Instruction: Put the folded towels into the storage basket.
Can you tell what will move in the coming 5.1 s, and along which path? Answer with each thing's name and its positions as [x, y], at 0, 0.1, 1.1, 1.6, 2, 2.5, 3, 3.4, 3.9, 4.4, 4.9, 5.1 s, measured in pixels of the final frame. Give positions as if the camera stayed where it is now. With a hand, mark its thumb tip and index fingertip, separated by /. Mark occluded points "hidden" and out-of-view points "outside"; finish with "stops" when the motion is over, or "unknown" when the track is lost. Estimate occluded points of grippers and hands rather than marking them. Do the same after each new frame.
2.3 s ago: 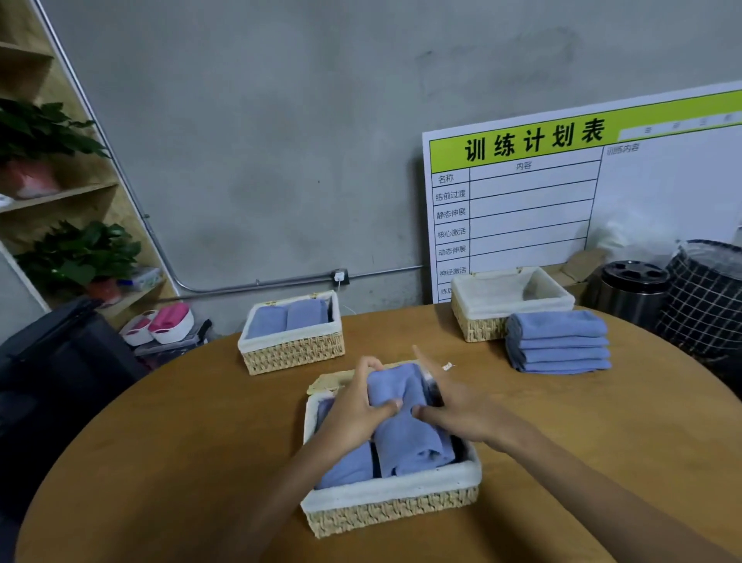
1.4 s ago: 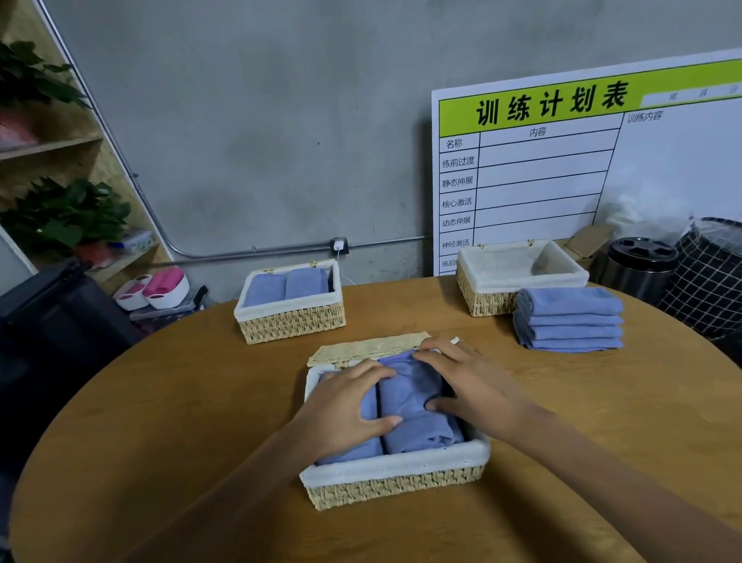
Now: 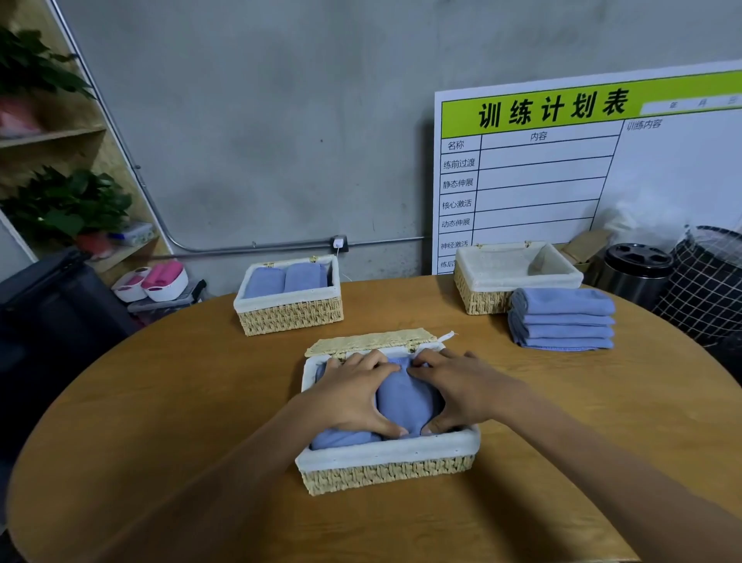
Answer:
lined wicker basket with lid: [387, 427] [387, 427] [412, 345] [409, 299] [405, 287] stops
lined wicker basket with lid: [515, 275] [515, 275] [515, 275] [515, 275] [515, 275] [515, 275] [515, 275] [518, 273] [529, 237] [491, 210] [419, 303] [412, 348]
folded blue towel: [407, 398] [406, 394] [419, 269] stops
left hand: [406, 432]/[401, 366] [406, 429]/[399, 363] [396, 371]/[356, 309] [398, 317]/[360, 274] [390, 304]/[354, 265] [386, 304]/[353, 262] [472, 279]/[446, 233] [500, 289]/[475, 241] [511, 257]/[482, 197] [463, 234]/[419, 143] [381, 345]/[322, 227] [378, 399]/[315, 278]
right hand: [420, 430]/[407, 369] [418, 429]/[408, 365] [447, 366]/[453, 351] [438, 310]/[446, 292] [434, 294]/[440, 280] [437, 292]/[441, 281] [520, 254]/[523, 239] [548, 273]/[547, 247] [556, 247]/[579, 200] [533, 220]/[561, 159] [460, 329]/[493, 244] [452, 377]/[483, 286]

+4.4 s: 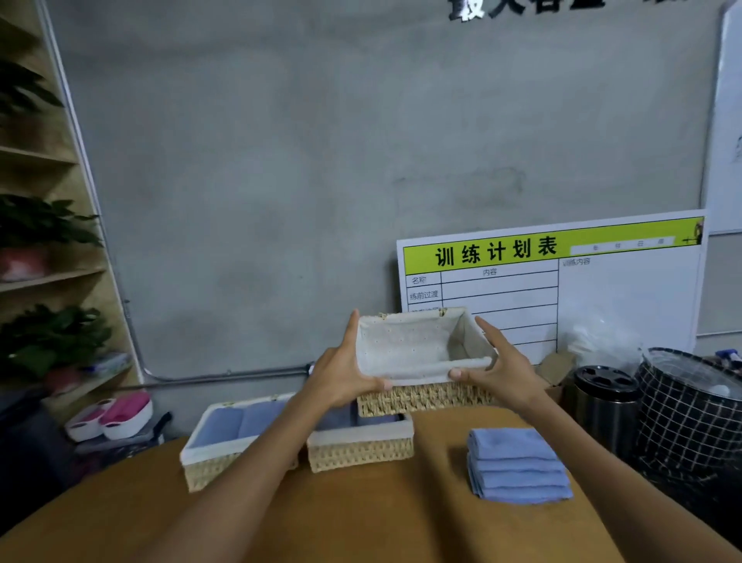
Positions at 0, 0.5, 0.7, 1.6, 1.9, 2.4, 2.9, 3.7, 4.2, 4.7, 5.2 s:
lined wicker basket with lid: [423, 360] [350, 463] [344, 517] outside outside outside stops
folded blue towel: [514, 448] [514, 448] [514, 448] [514, 448] [514, 448] [514, 448] [518, 450] [359, 458] [304, 554] outside outside
left hand: [394, 386]/[353, 306] [298, 522]/[252, 393] outside/[238, 446] outside/[263, 525] outside/[278, 510] [468, 428]/[468, 419] [513, 458]/[499, 426] [371, 475]/[340, 429] outside/[296, 519] outside/[306, 560] outside/[311, 559]
right hand: [451, 375]/[474, 317] [373, 503]/[411, 403] outside/[402, 448] outside/[424, 530] outside/[428, 526] [517, 483]/[526, 460] [528, 487]/[529, 464] [370, 436]/[390, 401] [304, 527]/[315, 503] outside/[321, 546] outside/[319, 557]

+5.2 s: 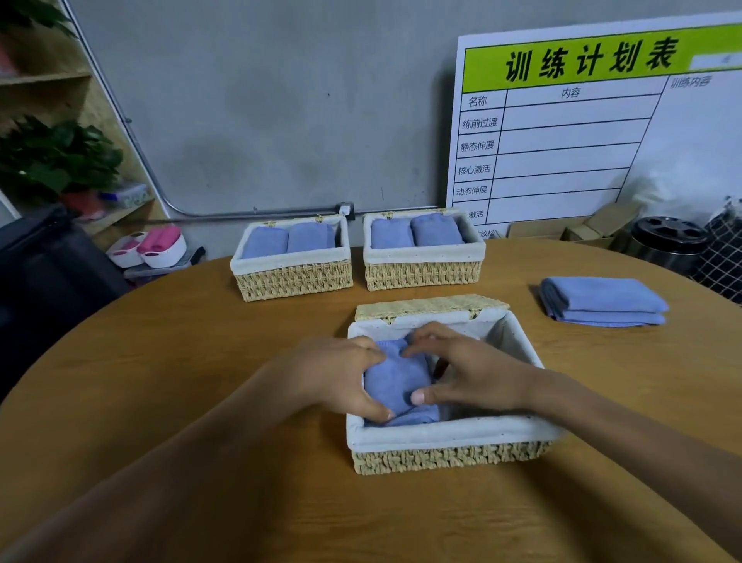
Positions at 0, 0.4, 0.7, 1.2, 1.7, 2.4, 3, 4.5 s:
folded blue towel: [400, 381] [403, 387] [401, 389] [399, 387] [391, 394] stops
folded blue towel: [604, 301] [604, 301] [604, 301] [604, 301] [601, 296] [589, 297] [472, 294] [468, 373]
left hand: [395, 415]/[390, 355] [396, 430]/[388, 362] [389, 428]/[391, 356] [383, 418]/[384, 361] [567, 275]/[556, 278] [591, 287]/[571, 283] [475, 301]/[471, 231] [457, 370]/[452, 333]
right hand: [410, 398]/[400, 353] [421, 422]/[397, 350] [416, 421]/[395, 350] [426, 373]/[415, 340] [601, 301]/[599, 301] [620, 293]/[611, 292] [487, 267]/[491, 258] [486, 371]/[471, 320]

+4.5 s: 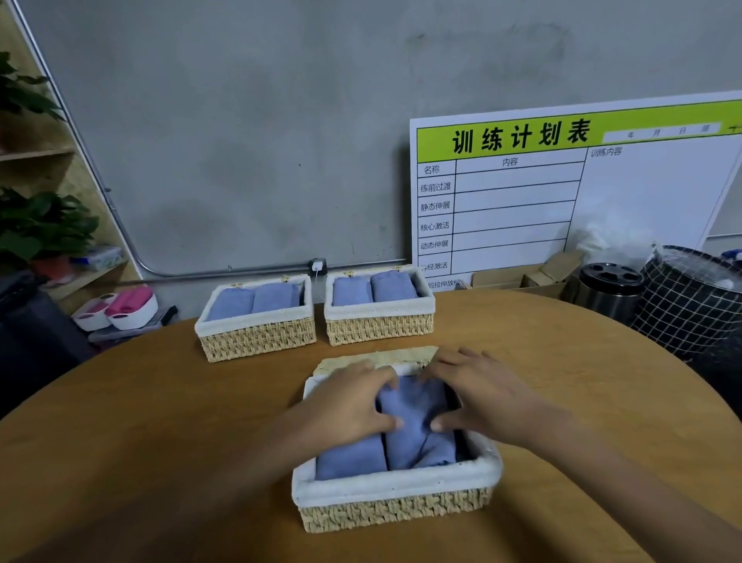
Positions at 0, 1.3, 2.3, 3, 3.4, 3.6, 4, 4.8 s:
lined wicker basket with lid: [394, 453] [394, 453] [515, 435] [538, 362] [512, 315] [503, 305] [497, 297] [495, 308]
folded blue towel: [416, 423] [417, 435] [518, 420] [509, 297] stops
left hand: [403, 420]/[399, 384] [418, 467]/[409, 395] [475, 475]/[438, 367] [534, 384]/[474, 315] [510, 324]/[470, 285] [501, 311]/[465, 280] [486, 307]/[460, 280] [444, 247]/[448, 263]
right hand: [428, 420]/[414, 371] [431, 458]/[423, 408] [550, 443]/[530, 382] [582, 356]/[605, 325] [543, 298]/[556, 285] [533, 289]/[543, 277] [526, 278]/[536, 270] [532, 233]/[514, 264]

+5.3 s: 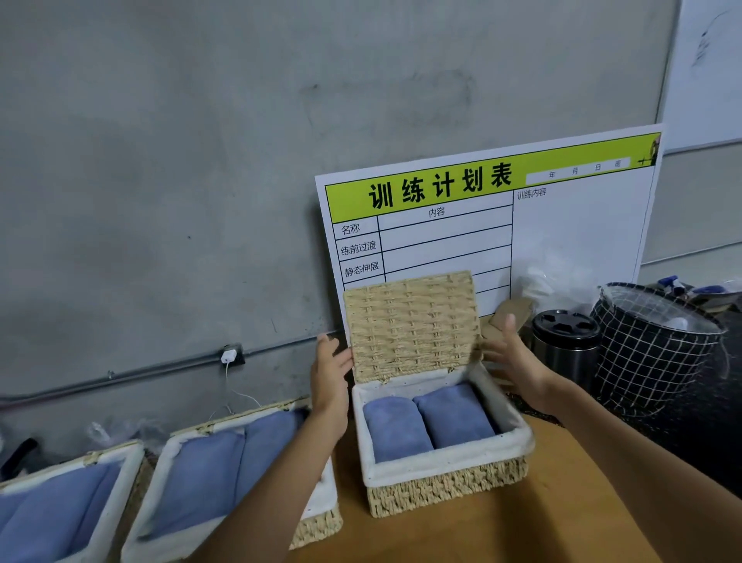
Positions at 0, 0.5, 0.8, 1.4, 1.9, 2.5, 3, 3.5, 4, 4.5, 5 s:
lined wicker basket with lid: [232, 488] [232, 488] [232, 488] [262, 490] [252, 492] [234, 497] stops
lined wicker basket with lid: [441, 434] [446, 435] [452, 422] stops
lined wicker basket with lid: [64, 511] [64, 511] [64, 511] [64, 511] [64, 511] [64, 511] [64, 511] [46, 562] [17, 561] [5, 561] outside
left hand: [325, 336]/[340, 340] [366, 372]/[373, 371] [232, 366]/[236, 385] [208, 406]/[191, 408] [189, 387]/[156, 366] [123, 445]/[140, 411] outside outside outside outside outside
right hand: [508, 312]/[467, 346] [492, 385]/[492, 392] [457, 360]/[474, 359] [279, 372]/[307, 379] [281, 346]/[306, 339] [262, 407]/[302, 382] [107, 420]/[141, 393] [84, 412]/[138, 404] [77, 406]/[136, 374] [84, 394]/[144, 368] [30, 411]/[96, 370]

